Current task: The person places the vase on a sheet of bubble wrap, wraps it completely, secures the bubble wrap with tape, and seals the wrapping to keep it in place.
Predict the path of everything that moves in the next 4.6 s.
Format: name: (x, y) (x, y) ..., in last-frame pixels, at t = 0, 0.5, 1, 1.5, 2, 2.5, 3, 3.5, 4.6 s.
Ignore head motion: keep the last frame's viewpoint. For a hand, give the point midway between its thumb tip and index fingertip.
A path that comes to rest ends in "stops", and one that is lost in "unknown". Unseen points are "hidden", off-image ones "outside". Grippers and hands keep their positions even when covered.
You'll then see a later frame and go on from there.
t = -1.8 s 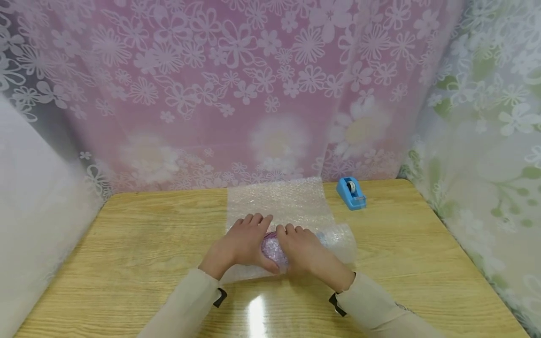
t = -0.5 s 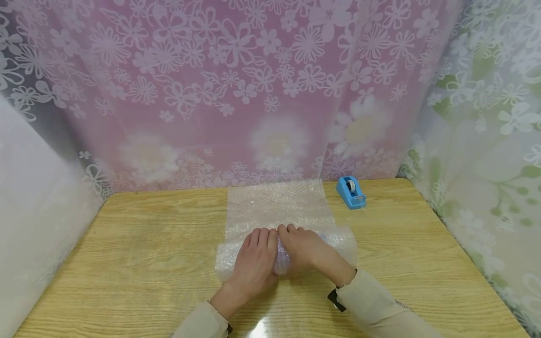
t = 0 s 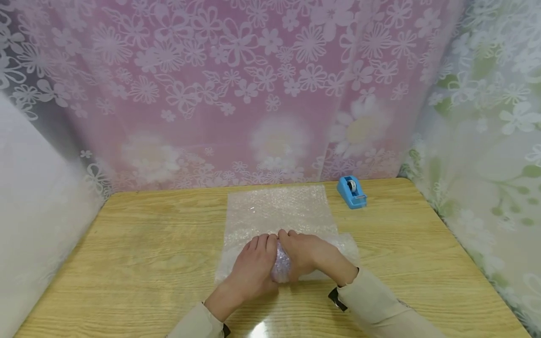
right hand: (292, 263) (292, 261) (290, 261) (287, 247) (286, 254) (289, 255) (291, 253) (289, 252) (286, 251)

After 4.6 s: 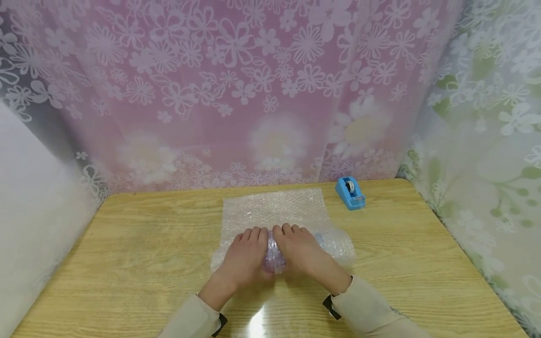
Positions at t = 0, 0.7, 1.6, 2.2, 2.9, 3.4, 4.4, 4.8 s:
right hand: (284, 253) (280, 254) (285, 251) (287, 248) (285, 246) (283, 235) (285, 246) (286, 247)

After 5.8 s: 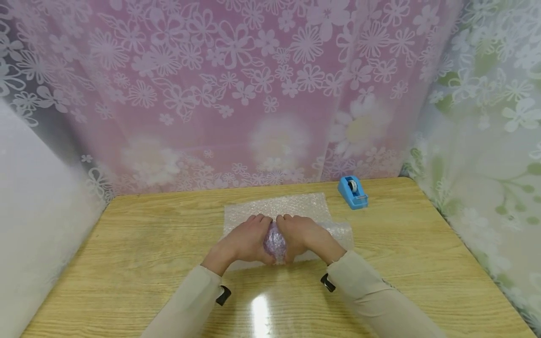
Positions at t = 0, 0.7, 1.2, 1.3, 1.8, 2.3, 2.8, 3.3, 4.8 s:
right hand: (289, 246) (288, 246) (288, 246) (288, 247) (288, 248) (287, 248) (288, 247) (286, 247) (284, 232)

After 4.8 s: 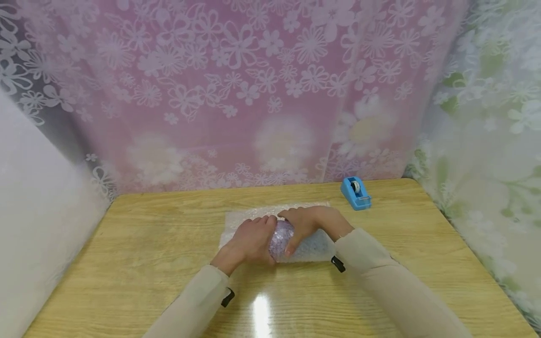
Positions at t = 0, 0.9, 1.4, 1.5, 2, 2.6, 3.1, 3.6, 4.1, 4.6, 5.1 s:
right hand: (287, 232) (288, 236) (289, 233) (288, 233) (286, 237) (290, 249) (289, 249) (289, 247) (289, 245) (288, 242) (283, 237)

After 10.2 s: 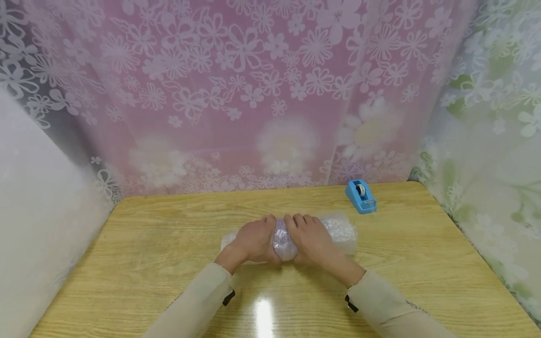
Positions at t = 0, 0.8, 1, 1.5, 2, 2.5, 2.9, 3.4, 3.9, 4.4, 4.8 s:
sheet of clear bubble wrap: (289, 239) (292, 245) (292, 244) (293, 243) (291, 243) (289, 249) (291, 252) (290, 250) (291, 247) stops
right hand: (295, 237) (299, 244) (300, 244) (299, 243) (298, 242) (297, 244) (298, 251) (295, 243) stops

